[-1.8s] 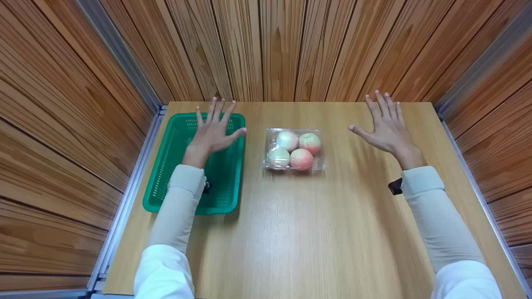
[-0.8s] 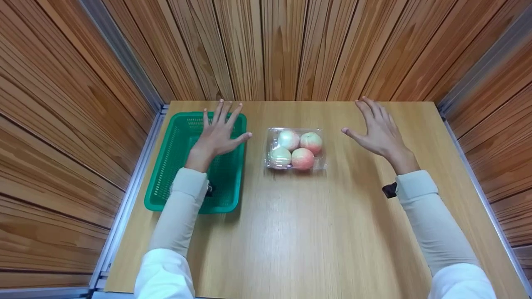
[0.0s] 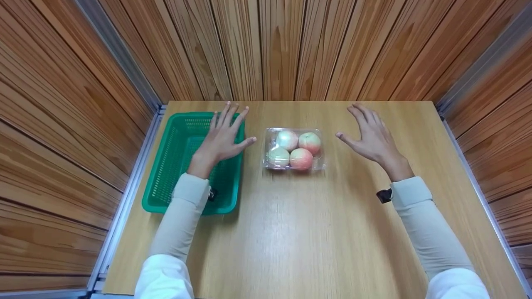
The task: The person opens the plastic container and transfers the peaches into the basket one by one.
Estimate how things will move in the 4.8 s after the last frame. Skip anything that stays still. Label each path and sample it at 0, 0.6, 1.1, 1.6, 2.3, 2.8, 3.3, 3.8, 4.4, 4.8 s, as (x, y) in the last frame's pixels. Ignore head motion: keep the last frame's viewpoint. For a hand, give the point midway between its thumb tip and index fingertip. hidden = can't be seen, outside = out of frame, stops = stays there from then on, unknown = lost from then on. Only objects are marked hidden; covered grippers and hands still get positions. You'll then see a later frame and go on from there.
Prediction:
left hand: (256, 123) (264, 128) (271, 130) (276, 133) (283, 140) (290, 145) (294, 149) (296, 152) (298, 154) (299, 157)
right hand: (346, 122) (345, 126) (343, 127) (343, 131) (340, 139) (336, 147) (333, 154) (331, 158) (325, 160) (325, 160)

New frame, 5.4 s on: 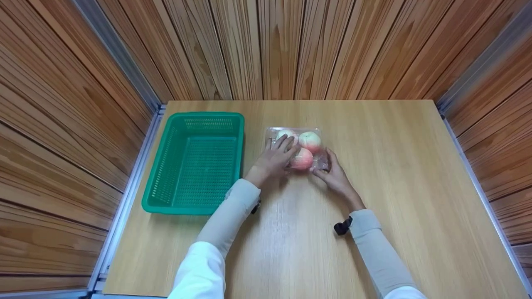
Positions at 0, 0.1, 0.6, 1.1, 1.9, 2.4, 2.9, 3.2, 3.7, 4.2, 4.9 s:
left hand: (299, 158) (299, 157) (300, 157) (299, 158) (299, 158) (299, 158) (299, 157) (298, 158) (299, 156) (299, 154) (298, 145)

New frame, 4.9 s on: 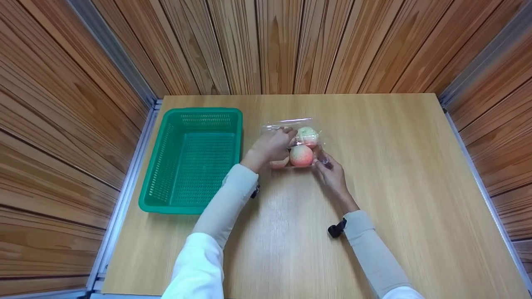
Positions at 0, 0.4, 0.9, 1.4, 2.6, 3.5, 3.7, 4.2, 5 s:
left hand: (298, 141) (297, 141) (298, 138) (299, 133) (293, 112) (279, 104) (278, 102) (277, 106) (280, 123)

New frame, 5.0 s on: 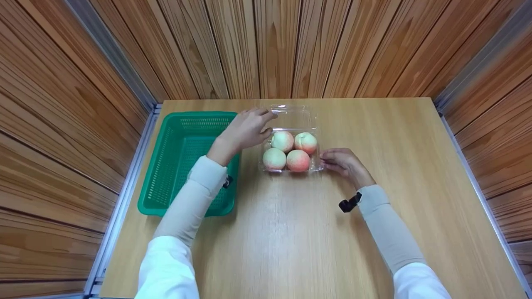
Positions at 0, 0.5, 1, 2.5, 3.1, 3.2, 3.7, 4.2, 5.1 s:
left hand: (279, 126) (281, 134) (283, 133) (291, 136) (294, 139) stops

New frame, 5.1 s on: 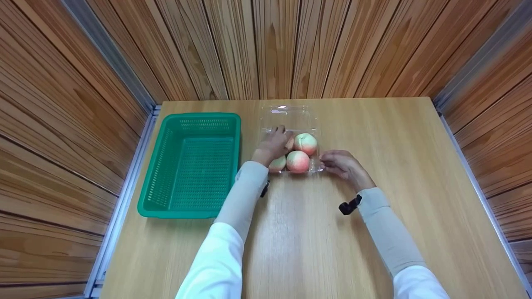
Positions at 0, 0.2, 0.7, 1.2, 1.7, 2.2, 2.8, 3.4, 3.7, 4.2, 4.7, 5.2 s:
peach: (283, 142) (284, 141) (284, 140) (284, 138) (281, 133) (278, 129) (273, 124) (268, 121) (266, 120) (262, 117) (259, 115) (253, 113)
left hand: (294, 142) (294, 142) (291, 139) (293, 137) (292, 133) (291, 133) (287, 126) (283, 126) (281, 123) (276, 120) (273, 118) (266, 115)

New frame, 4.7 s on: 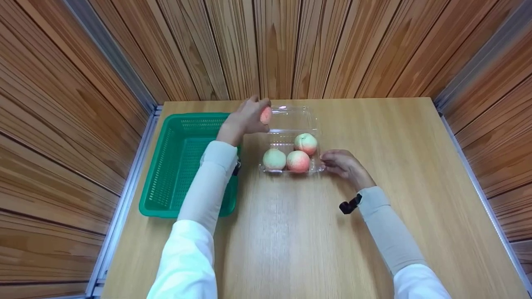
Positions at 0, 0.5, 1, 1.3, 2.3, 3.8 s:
peach: (260, 115) (253, 113) (252, 112) (251, 112) (244, 107) (234, 104)
left hand: (274, 118) (267, 115) (265, 114) (264, 113) (257, 109) (246, 106)

